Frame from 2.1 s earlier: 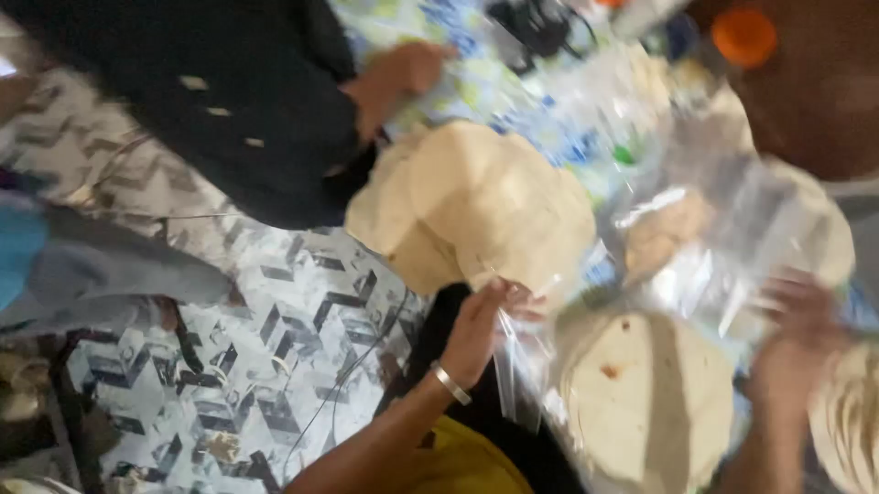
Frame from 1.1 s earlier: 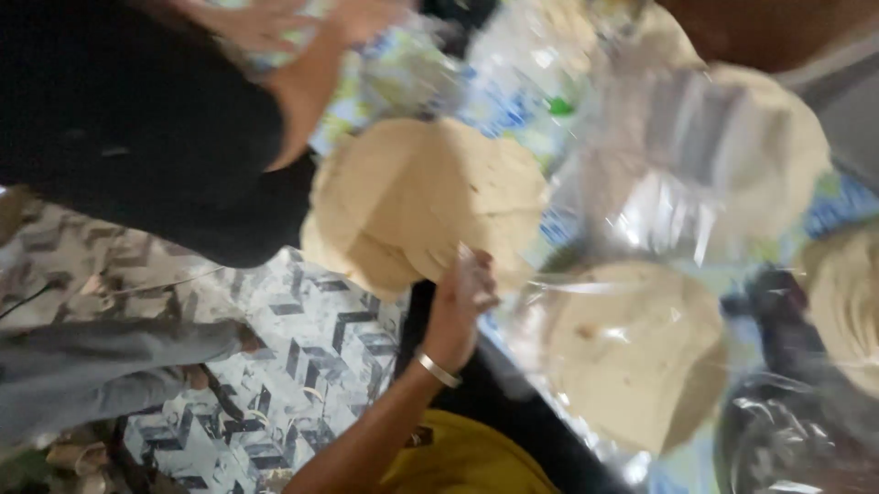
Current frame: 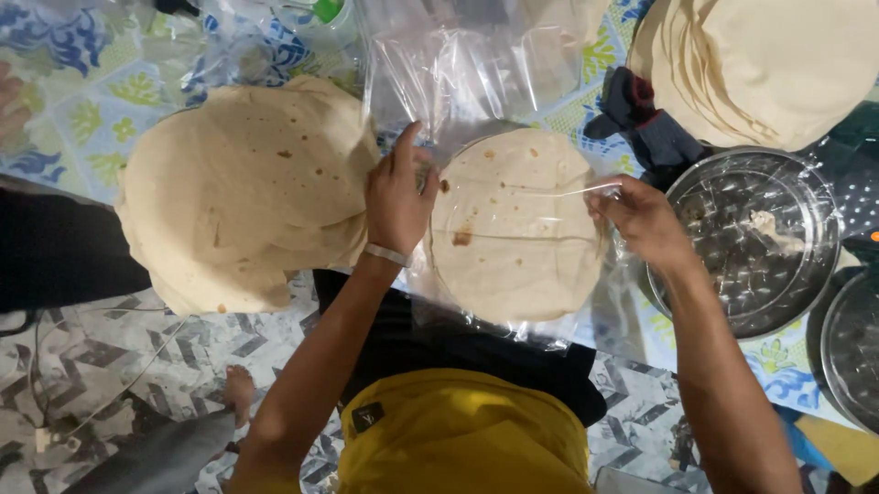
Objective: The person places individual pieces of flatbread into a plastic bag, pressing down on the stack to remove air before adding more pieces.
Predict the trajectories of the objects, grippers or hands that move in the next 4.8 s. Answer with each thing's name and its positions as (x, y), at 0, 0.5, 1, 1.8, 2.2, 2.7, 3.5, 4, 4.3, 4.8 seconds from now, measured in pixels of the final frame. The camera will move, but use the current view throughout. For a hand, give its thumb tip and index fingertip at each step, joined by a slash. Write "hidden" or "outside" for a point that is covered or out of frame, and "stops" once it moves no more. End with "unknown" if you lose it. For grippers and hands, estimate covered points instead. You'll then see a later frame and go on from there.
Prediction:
clear plastic sheet: (625, 302) (625, 304) (610, 326) (644, 305) (628, 299) (403, 303) (643, 412) (657, 426) (665, 434) (678, 447)
round flatbread with brown spots: hidden hidden hidden (270, 188) (246, 147) (192, 140) (509, 315) (667, 425) (643, 384) (595, 302)
left hand: (440, 172)/(422, 126) (520, 239)/(514, 181) (513, 237)/(512, 176) (328, 229)/(324, 219) (200, 88)/(198, 83) (55, 42)/(80, 53) (439, 311)/(456, 319) (545, 325)/(552, 295) (565, 308)/(564, 239) (528, 295)/(532, 277)
right hand: (598, 200)/(590, 201) (609, 206)/(620, 174) (546, 283)/(571, 198) (593, 256)/(614, 185) (597, 226)/(597, 183) (268, 237)/(275, 188) (578, 343)/(563, 272) (726, 467)/(704, 430) unknown

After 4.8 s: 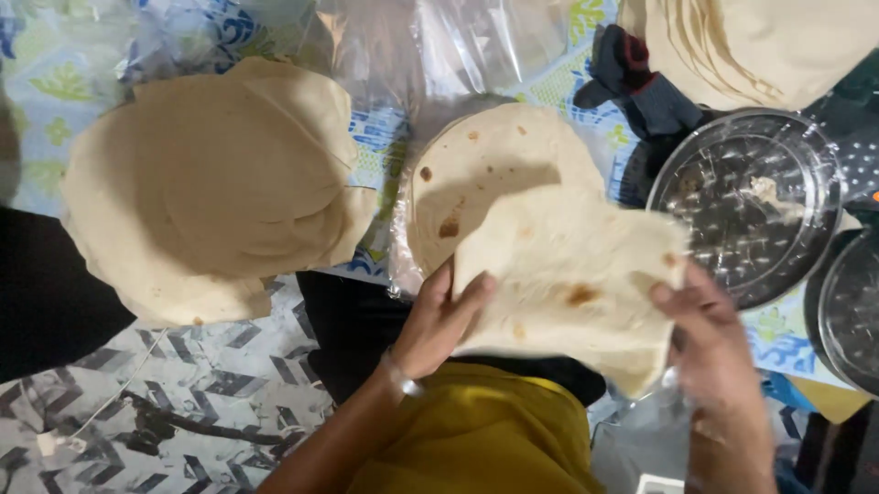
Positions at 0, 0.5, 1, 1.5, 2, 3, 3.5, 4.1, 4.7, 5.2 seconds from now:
clear plastic sheet: (659, 425) (621, 355) (630, 358) (604, 384) (481, 298) (499, 225) (478, 209) stops
round flatbread with brown spots: (570, 285) (508, 225) (492, 202) stops
pale round flatbread: hidden hidden hidden hidden hidden (246, 163) (246, 163) (246, 163) (255, 174) (276, 160)
left hand: (497, 287)/(502, 263) (435, 211)/(418, 163) (437, 215)/(421, 173) (538, 330)/(523, 304) (438, 225)/(439, 166) (414, 174)/(392, 127) (485, 216)/(476, 153) (283, 197)/(274, 179) (216, 99)/(216, 95) (215, 155)/(167, 125)
right hand: (659, 291)/(653, 257) (595, 220)/(597, 217) (606, 219)/(614, 212) (617, 316)/(615, 257) (580, 254)/(582, 241) (606, 151)/(603, 164) (497, 220)/(524, 159) (572, 247)/(586, 179) (573, 220)/(561, 192) (318, 151)/(309, 137)

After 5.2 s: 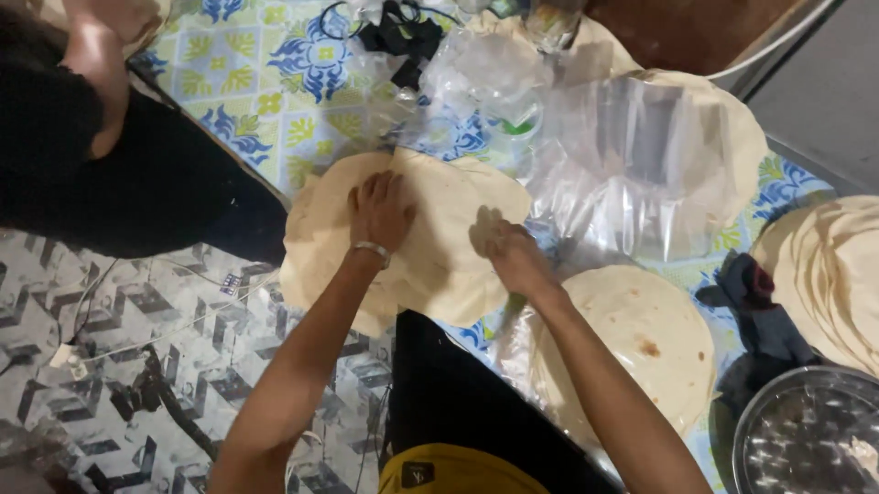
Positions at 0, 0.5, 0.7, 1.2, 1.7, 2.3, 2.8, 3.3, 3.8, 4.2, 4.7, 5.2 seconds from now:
pale round flatbread: (450, 233) (450, 233) (450, 233) (450, 233) (450, 233) (450, 233) (450, 233) (457, 229) (475, 214) (652, 127) (698, 314) (621, 363)
left hand: (418, 209)/(405, 177) (406, 222)/(393, 194) (406, 222)/(394, 195) (402, 221)/(391, 196) (411, 225)/(398, 198) (423, 233)/(409, 206) (425, 226)/(414, 194) (429, 231)/(410, 197) (434, 234)/(412, 194) (440, 230)/(422, 191) (597, 309)/(599, 302) (575, 322)/(561, 298)
right hand: (488, 246)/(487, 234) (422, 228)/(437, 223) (421, 227)/(434, 222) (423, 227)/(433, 218) (432, 247)/(441, 228) (429, 243)/(436, 235) (436, 233)/(439, 227) (446, 225)/(455, 221) (515, 164)/(511, 170) (716, 66)/(699, 65) (812, 308)/(800, 307) (716, 398)/(707, 394)

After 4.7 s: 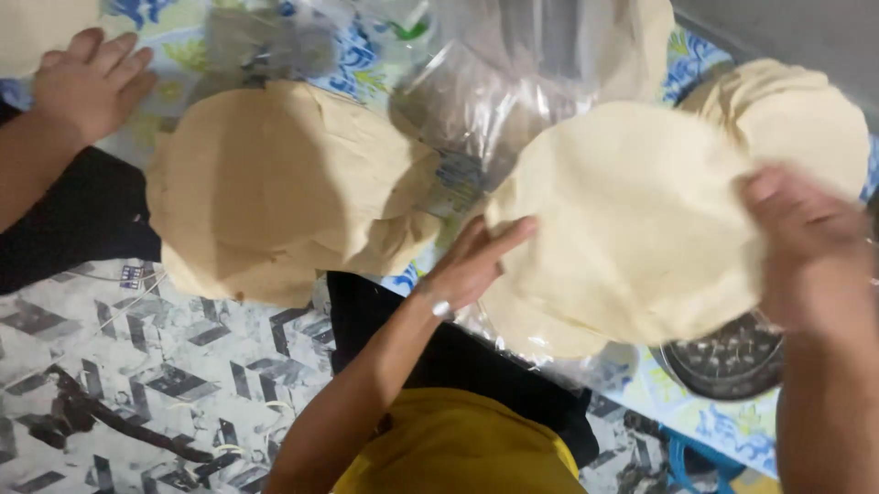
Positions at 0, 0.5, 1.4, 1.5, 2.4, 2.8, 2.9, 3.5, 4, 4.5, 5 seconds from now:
pale round flatbread: (632, 222) (563, 279) stops
clear plastic sheet: hidden hidden hidden hidden hidden hidden hidden (513, 108) (528, 126) (441, 307) (485, 292)
clear plastic sheet: hidden hidden hidden hidden hidden hidden hidden (513, 108) (528, 126) (443, 305) (494, 285)
left hand: (533, 237)/(535, 224) (513, 251)/(496, 228) (509, 320)/(501, 289) (524, 341)/(531, 323) (549, 345)/(576, 315) (547, 271)/(548, 234) (563, 260)/(574, 213) (513, 139)/(510, 99) (529, 100)/(504, 98) (383, 291)/(383, 285) (393, 306)/(400, 295)
right hand: (741, 200)/(728, 199) (652, 293)/(643, 290) (642, 287)/(643, 290) (641, 287)/(642, 290) (608, 299)/(626, 270) (555, 316)/(592, 271) (536, 346)/(581, 280) (550, 365)/(589, 299) (582, 299)/(614, 261) (495, 261)/(481, 242) (567, 225)/(556, 215)

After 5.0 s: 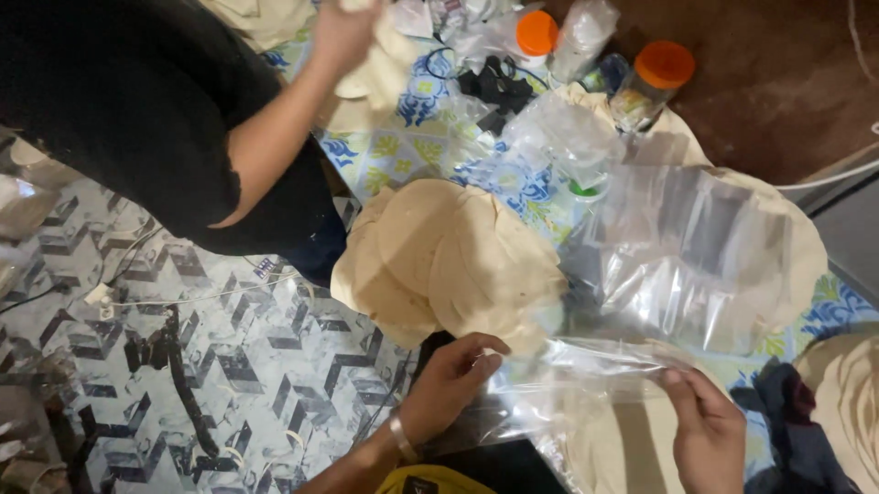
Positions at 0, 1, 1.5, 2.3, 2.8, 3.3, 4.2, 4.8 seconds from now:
clear plastic sheet: (577, 391) outside outside (640, 424) (632, 416) stops
clear plastic sheet: (584, 391) outside outside outside outside outside outside outside
left hand: (497, 360)/(504, 355) outside (616, 474)/(627, 473) (637, 331)/(667, 317) (627, 451)/(662, 407) (619, 477)/(667, 415) (616, 483)/(669, 419) (506, 306)/(517, 289)
right hand: (667, 375)/(658, 362) outside outside outside/(738, 473) outside outside outside (627, 485)/(692, 450)

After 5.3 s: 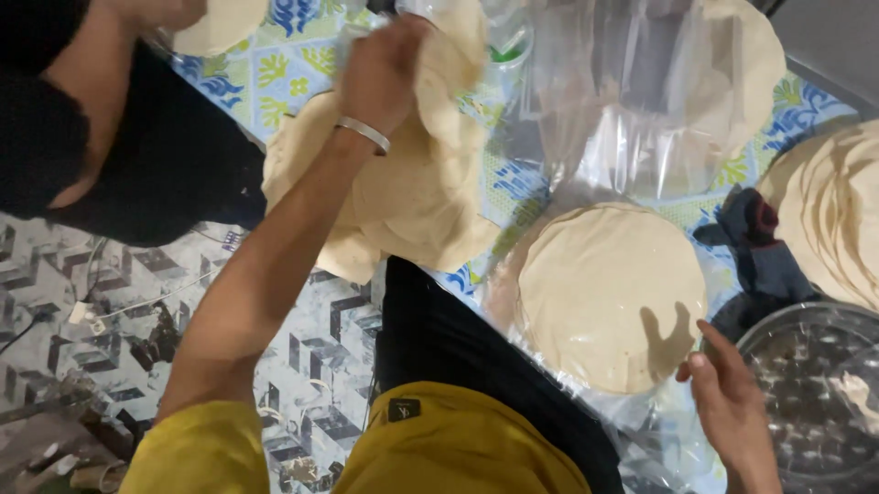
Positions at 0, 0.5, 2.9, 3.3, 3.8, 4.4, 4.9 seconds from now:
clear plastic sheet: (680, 446) (578, 357) hidden outside (681, 446) (702, 432) (647, 433)
pale round flatbread: (442, 103) (440, 120) hidden (721, 473) (645, 319) (653, 311) (653, 311)
left hand: (418, 29)/(424, 28) (399, 29)/(402, 39) (634, 389)/(599, 291) (604, 373)/(607, 363) (629, 251)/(616, 235) (639, 334)/(650, 289) (652, 400)/(645, 384)
right hand: (693, 362)/(701, 329) (507, 226)/(541, 164) unknown

